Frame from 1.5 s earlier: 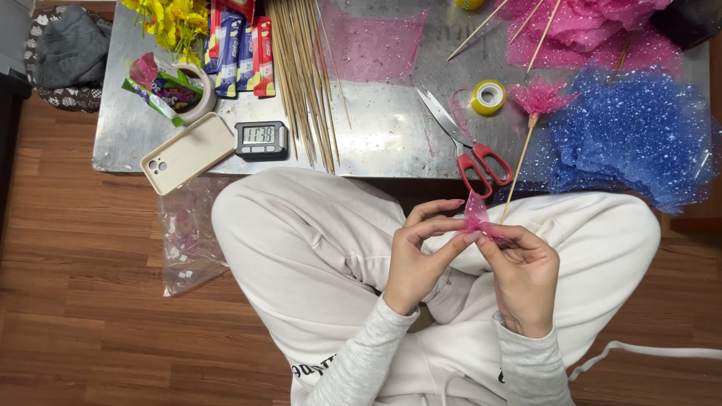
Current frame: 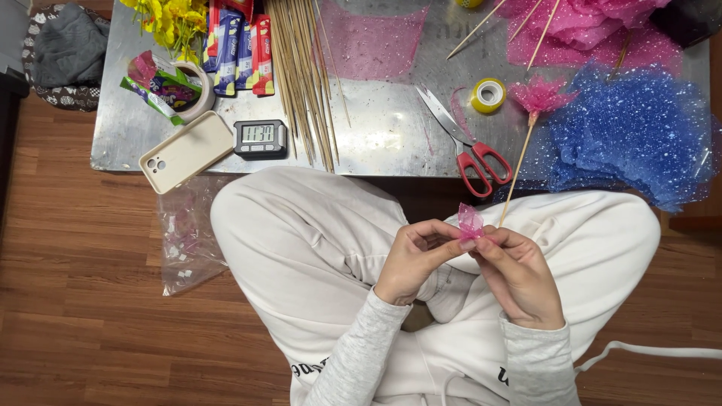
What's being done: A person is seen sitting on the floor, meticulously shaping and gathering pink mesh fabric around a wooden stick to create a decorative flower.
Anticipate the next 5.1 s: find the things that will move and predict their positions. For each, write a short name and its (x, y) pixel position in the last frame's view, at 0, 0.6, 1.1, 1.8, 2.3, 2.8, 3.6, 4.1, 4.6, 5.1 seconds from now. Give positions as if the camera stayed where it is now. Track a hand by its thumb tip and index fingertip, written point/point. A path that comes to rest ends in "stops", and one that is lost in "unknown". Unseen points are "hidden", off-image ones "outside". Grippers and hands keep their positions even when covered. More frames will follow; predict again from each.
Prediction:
small folded pink mesh piece: (470, 226) (474, 224) (472, 223) (481, 217) (483, 227) (476, 218) (472, 215) (498, 230) stops
left hand: (477, 247)/(468, 235) (477, 246)/(468, 237) (476, 243)/(466, 236) (471, 245)/(471, 220) (479, 247)/(476, 222) (479, 238)/(480, 229) (472, 238)/(470, 232) (481, 242)/(483, 232) (473, 233)/(474, 227) (473, 233)/(475, 227)
right hand: (476, 241)/(479, 246) (480, 247)/(483, 249) (474, 248)/(474, 241) (481, 230)/(475, 223) (481, 237)/(476, 228) (479, 238)/(483, 236) (482, 243)/(500, 218) (486, 241)/(496, 243) (496, 236)/(504, 230) (499, 239)/(512, 206)

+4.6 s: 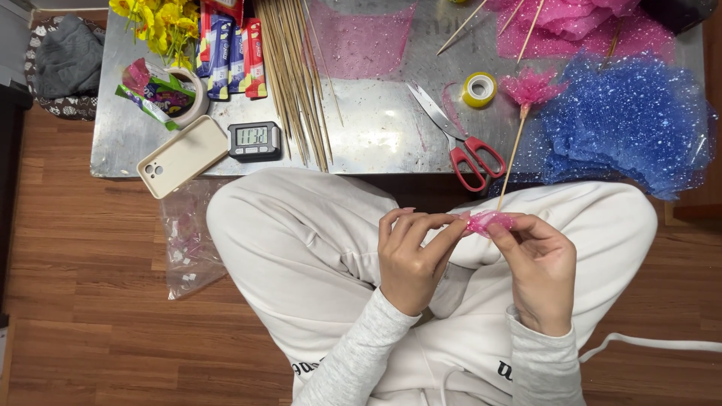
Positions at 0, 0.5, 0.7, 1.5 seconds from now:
right hand: (489, 230)/(497, 224) (492, 233)/(505, 200) (491, 233)/(507, 196) (490, 237)/(505, 191)

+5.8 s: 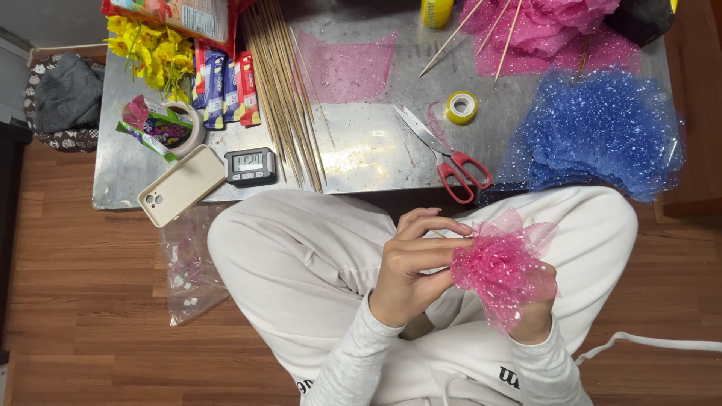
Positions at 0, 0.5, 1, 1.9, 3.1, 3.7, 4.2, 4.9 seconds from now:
small folded pink mesh piece: (467, 267) (463, 268) (453, 253) (452, 255) (466, 250) (465, 254) (467, 248) (451, 261)
pink mesh flower on a wooden stick: hidden hidden (490, 241) (469, 230) (477, 222) (477, 224) (481, 223) (480, 239)
left hand: (480, 263)/(480, 259) (487, 265)/(485, 261) (468, 260)/(463, 243) (446, 257)/(444, 242) (456, 254)/(453, 242) (455, 253)/(452, 239) (461, 253)/(458, 238) (458, 262)/(456, 248)

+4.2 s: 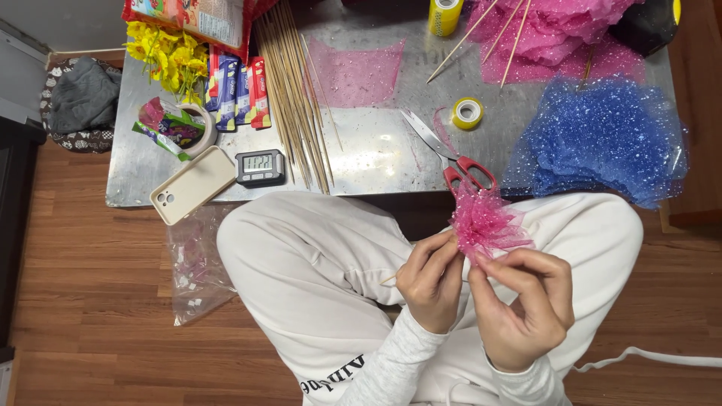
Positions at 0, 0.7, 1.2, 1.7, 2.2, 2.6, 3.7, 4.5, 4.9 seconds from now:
small folded pink mesh piece: (470, 245) (455, 259) (446, 275) (442, 279) (449, 281) (455, 283) (471, 261) (483, 274) (483, 277)
pink mesh flower on a wooden stick: (484, 221) (483, 237) (490, 267) (489, 280) (496, 281) (496, 282) (505, 258) (513, 284) (513, 290)
left hand: (464, 251)/(461, 236) (462, 260)/(460, 246) (464, 276)/(461, 264) (462, 280)/(464, 266) (462, 280)/(470, 271) (457, 283)/(464, 272) (463, 273)/(470, 253) (471, 285)/(481, 274) (474, 292)/(483, 282)
right hand: (469, 261)/(487, 256) (551, 293)/(581, 273) (478, 292)/(497, 253) (471, 298)/(484, 267) (484, 299)/(504, 264) (477, 303)/(493, 266) (491, 277)/(502, 239) (501, 268)/(497, 263) (504, 274)/(493, 271)

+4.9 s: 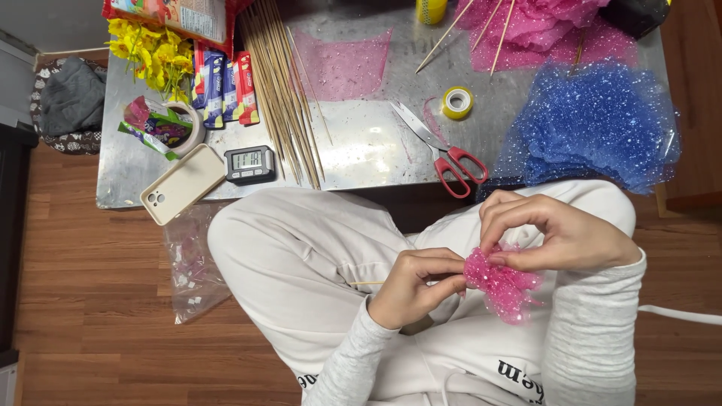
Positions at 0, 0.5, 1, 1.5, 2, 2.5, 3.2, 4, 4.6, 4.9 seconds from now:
small folded pink mesh piece: (477, 270) (473, 274) (478, 279) (443, 271) (436, 269) (446, 242) (460, 234) (440, 234) (439, 240) (435, 244)
pink mesh flower on a wooden stick: (508, 282) (507, 287) (514, 295) (494, 279) (484, 268) (474, 224) (475, 215) (473, 228) (485, 237) (479, 242)
left hand: (468, 285)/(477, 274) (470, 289)/(477, 278) (471, 293)/(481, 281) (463, 280)/(464, 272) (459, 274)/(459, 262) (454, 249)/(452, 232) (458, 245)/(455, 227) (461, 252)/(460, 229) (460, 258)/(462, 239) (451, 265)/(459, 247)
right hand: (498, 266)/(487, 264) (498, 253)/(487, 249) (500, 265)/(491, 265) (490, 293)/(499, 249) (468, 290)/(488, 259) (495, 273)/(520, 260) (465, 257)/(479, 247) (469, 260)/(478, 233) (480, 264)/(484, 240) (480, 265)/(482, 239)

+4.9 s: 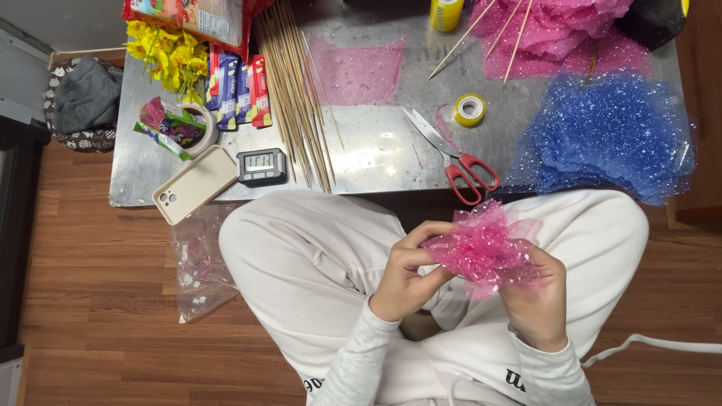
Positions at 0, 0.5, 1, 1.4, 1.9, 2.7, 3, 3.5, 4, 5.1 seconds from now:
small folded pink mesh piece: (444, 249) (442, 257) (448, 247) (430, 226) (436, 226) (444, 225) (455, 235) (474, 253) (455, 224) (449, 232)
pink mesh flower on a wooden stick: (489, 248) (488, 264) (494, 242) (501, 220) (509, 154) stops
left hand: (460, 270)/(468, 253) (462, 265)/(463, 236) (463, 274)/(457, 218) (427, 219)/(437, 210) (409, 209)/(426, 226) (406, 197)/(435, 179) (409, 211)/(427, 187) (430, 222)/(430, 192) (465, 235)/(457, 214) (427, 215)/(428, 218)
right hand: (488, 272)/(490, 246) (483, 282)/(491, 254) (481, 269)/(490, 239) (492, 229)/(496, 226) (508, 172)/(520, 170) (480, 217)/(476, 206) (521, 210)/(498, 244) (504, 202)/(492, 244) (495, 213)/(459, 203) (461, 233)/(466, 215)

